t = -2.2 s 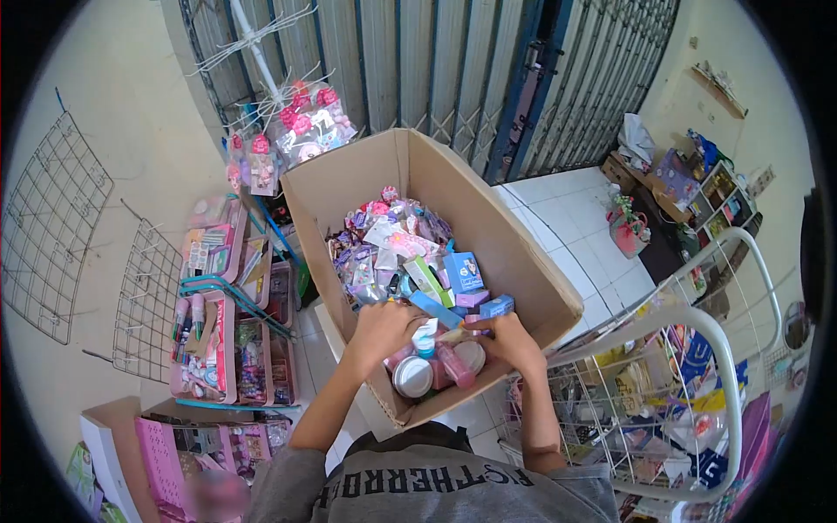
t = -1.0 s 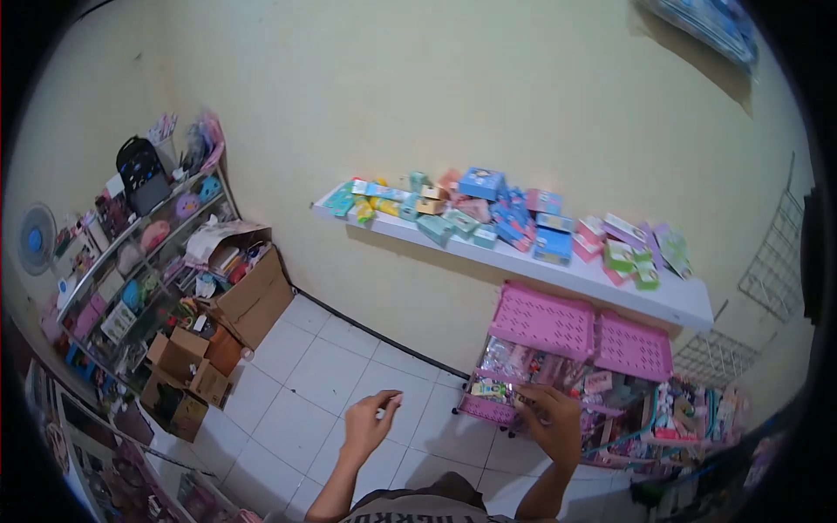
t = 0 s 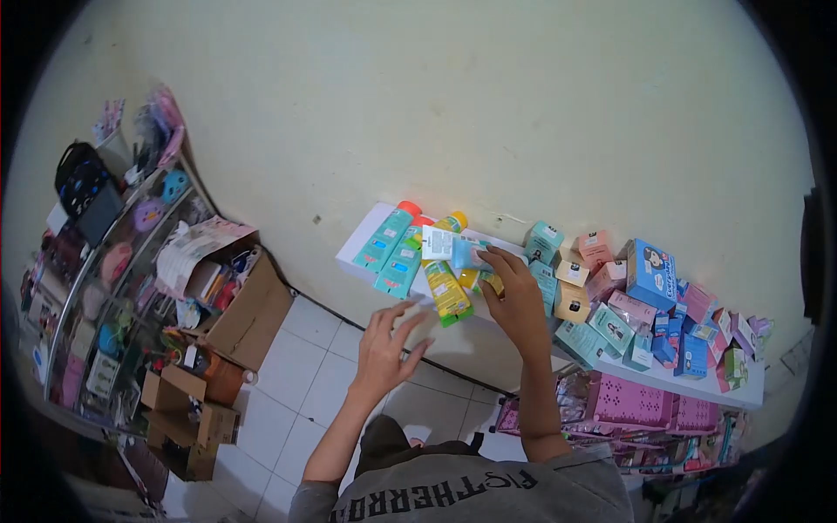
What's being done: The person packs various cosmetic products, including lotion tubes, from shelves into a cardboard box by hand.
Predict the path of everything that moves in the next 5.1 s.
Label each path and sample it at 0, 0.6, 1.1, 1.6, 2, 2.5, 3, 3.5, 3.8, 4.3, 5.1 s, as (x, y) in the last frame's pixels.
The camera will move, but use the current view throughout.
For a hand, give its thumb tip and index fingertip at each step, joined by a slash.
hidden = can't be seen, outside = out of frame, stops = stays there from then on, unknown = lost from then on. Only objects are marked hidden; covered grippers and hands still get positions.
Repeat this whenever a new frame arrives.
white tube with teal cap: (442, 245) (443, 246) (450, 222) (428, 197) (555, 400) outside hidden hidden hidden hidden hidden
light blue tube with white cap: (476, 255) (482, 262) (490, 249) (524, 265) (559, 502) hidden hidden hidden hidden hidden hidden
left hand: (426, 341)/(422, 313) (440, 257)/(453, 228) (434, 234)/(447, 211) (413, 212)/(413, 182) unknown
right hand: (485, 284)/(488, 255) (461, 271)/(465, 232) (473, 249)/(490, 207) (504, 259)/(554, 239) unknown

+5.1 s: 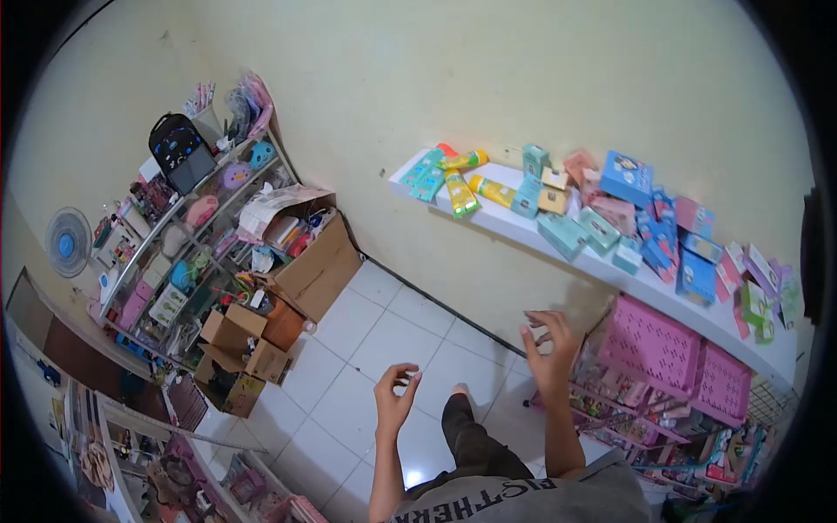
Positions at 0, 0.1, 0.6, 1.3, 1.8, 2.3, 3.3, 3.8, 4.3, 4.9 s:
yellow and green tube: (462, 161) (462, 161) (462, 161) (460, 154) (471, 183) (572, 484) hidden hidden hidden hidden
yellow and green tube: (460, 194) (460, 194) (457, 198) (448, 184) (469, 234) outside hidden hidden hidden hidden
left hand: (419, 373)/(414, 368) (406, 333)/(402, 332) (442, 181)/(434, 162) (444, 153)/(448, 145) (437, 171)/(446, 171) (581, 449)/(592, 454) unknown
right hand: (529, 329)/(531, 313) (496, 280)/(495, 263) (462, 223)/(460, 203) (451, 208)/(452, 195) (457, 261)/(458, 260) (455, 517)/(451, 522) unknown

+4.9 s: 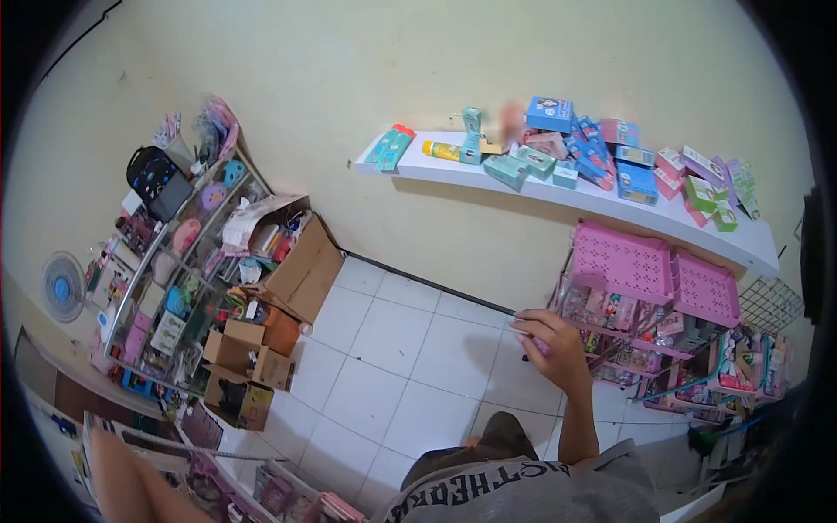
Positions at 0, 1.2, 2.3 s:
teal tube with orange cap: (383, 145) (385, 144) (577, 467)
teal tube with orange cap: (396, 150) (395, 150) outside
left hand: (150, 521)/(154, 521) (385, 147)/(379, 154) (566, 464)/(560, 463)
right hand: (521, 336)/(518, 325) (389, 168)/(385, 175) outside/(486, 522)

